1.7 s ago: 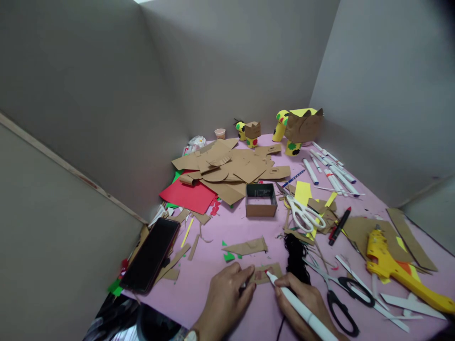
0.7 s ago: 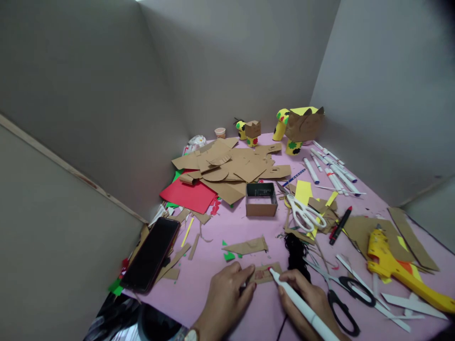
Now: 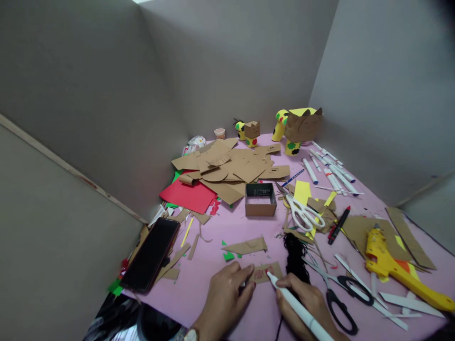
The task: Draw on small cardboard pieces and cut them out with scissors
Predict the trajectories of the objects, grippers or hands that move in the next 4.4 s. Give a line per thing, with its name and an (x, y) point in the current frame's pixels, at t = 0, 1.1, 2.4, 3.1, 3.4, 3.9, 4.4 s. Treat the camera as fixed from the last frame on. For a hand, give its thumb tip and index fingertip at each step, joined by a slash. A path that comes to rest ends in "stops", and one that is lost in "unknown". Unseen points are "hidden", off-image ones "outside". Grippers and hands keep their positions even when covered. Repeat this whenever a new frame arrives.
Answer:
white marker with pink end: (300, 310) (302, 308) (294, 311) (294, 310) (303, 312) (314, 302) (316, 292)
small cardboard strip with pink drawing: (265, 274) (265, 273) (265, 273) (265, 273) (265, 274) (265, 274) (257, 268)
white marker cap: hidden hidden hidden hidden (243, 284) (243, 281) (231, 270)
left hand: (251, 282)/(256, 273) (251, 282)/(256, 273) (251, 282)/(256, 274) (252, 282)/(256, 275) (251, 283)/(255, 273) (250, 285)/(254, 272) (245, 272)/(245, 276)
right hand: (281, 290)/(278, 292) (282, 289)/(280, 292) (278, 292)/(273, 296) (279, 292)/(274, 295) (282, 291)/(281, 300) (294, 285)/(293, 281) (291, 272)/(290, 263)

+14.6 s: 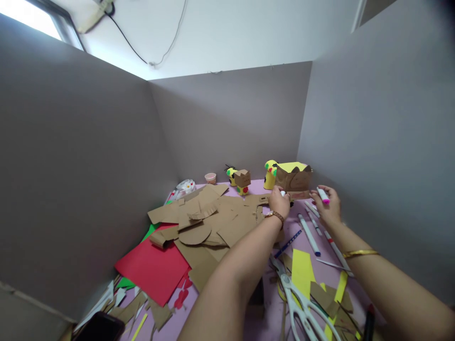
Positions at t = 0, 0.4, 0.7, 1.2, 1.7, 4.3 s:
white marker with pink end: (323, 195) (337, 209) (365, 241) outside outside hidden
small cardboard strip with pink drawing: (299, 195) (305, 208) (310, 239) outside outside (297, 190)
white marker cap: (283, 193) (285, 204) (278, 235) outside outside (284, 190)
left hand: (289, 191)/(285, 189) (295, 201)/(294, 201) (296, 237)/(292, 234) outside/(263, 337) outside (289, 189)/(284, 187)
right hand: (314, 190)/(316, 185) (324, 200)/(324, 196) (330, 224)/(332, 219) outside/(326, 321) outside/(312, 335) unknown

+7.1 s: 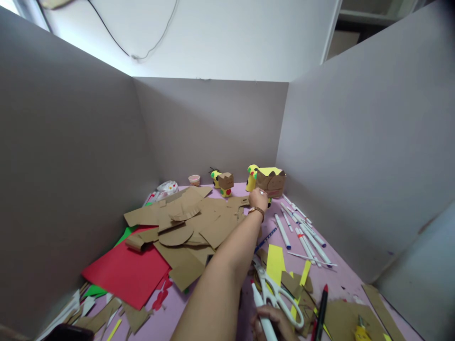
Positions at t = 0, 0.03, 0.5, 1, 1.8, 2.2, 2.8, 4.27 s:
white marker with pink end: hidden hidden hidden (289, 332) outside outside outside (309, 297)
small cardboard strip with pink drawing: (274, 193) (274, 193) (275, 193) (284, 206) outside outside outside (330, 300)
white marker cap: (262, 192) (262, 192) (262, 192) (261, 205) hidden hidden outside outside
left hand: (266, 192)/(263, 190) (266, 192)/(263, 190) (267, 192)/(263, 190) (272, 206)/(271, 207) outside outside outside (227, 321)/(237, 329)

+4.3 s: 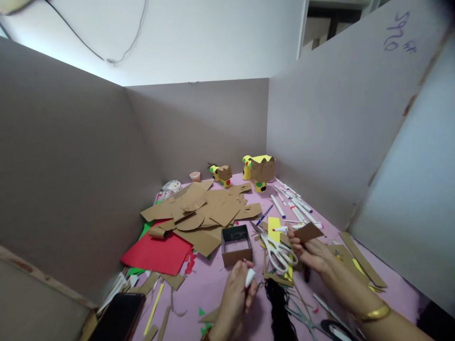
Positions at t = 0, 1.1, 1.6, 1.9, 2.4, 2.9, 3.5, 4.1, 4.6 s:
white marker with pink end: (293, 228) (282, 272) (299, 208) (291, 205) hidden hidden hidden hidden hidden
small cardboard strip with pink drawing: (308, 233) (287, 328) (310, 200) (303, 226) (272, 331) (207, 319) (228, 332) (229, 340) outside
white marker cap: (250, 278) (257, 294) hidden hidden hidden hidden hidden hidden hidden
bundle of black yarn: (279, 309) (279, 309) (279, 309) (279, 309) (275, 316) (269, 324) (335, 190) (333, 229) (333, 229)
white-handled scissors: (274, 250) (274, 250) (274, 250) (274, 250) (274, 250) (274, 250) (274, 250) (275, 249) (314, 301)
left hand: (244, 259)/(251, 268) (254, 270)/(259, 288) (240, 272)/(244, 280) (239, 277)/(241, 282) (293, 335)/(278, 303) (219, 312)/(219, 312) (234, 328)/outside (235, 335)/(240, 333) outside
right hand: (286, 228)/(281, 234) (262, 289)/(261, 290) (296, 189)/(292, 186) unknown

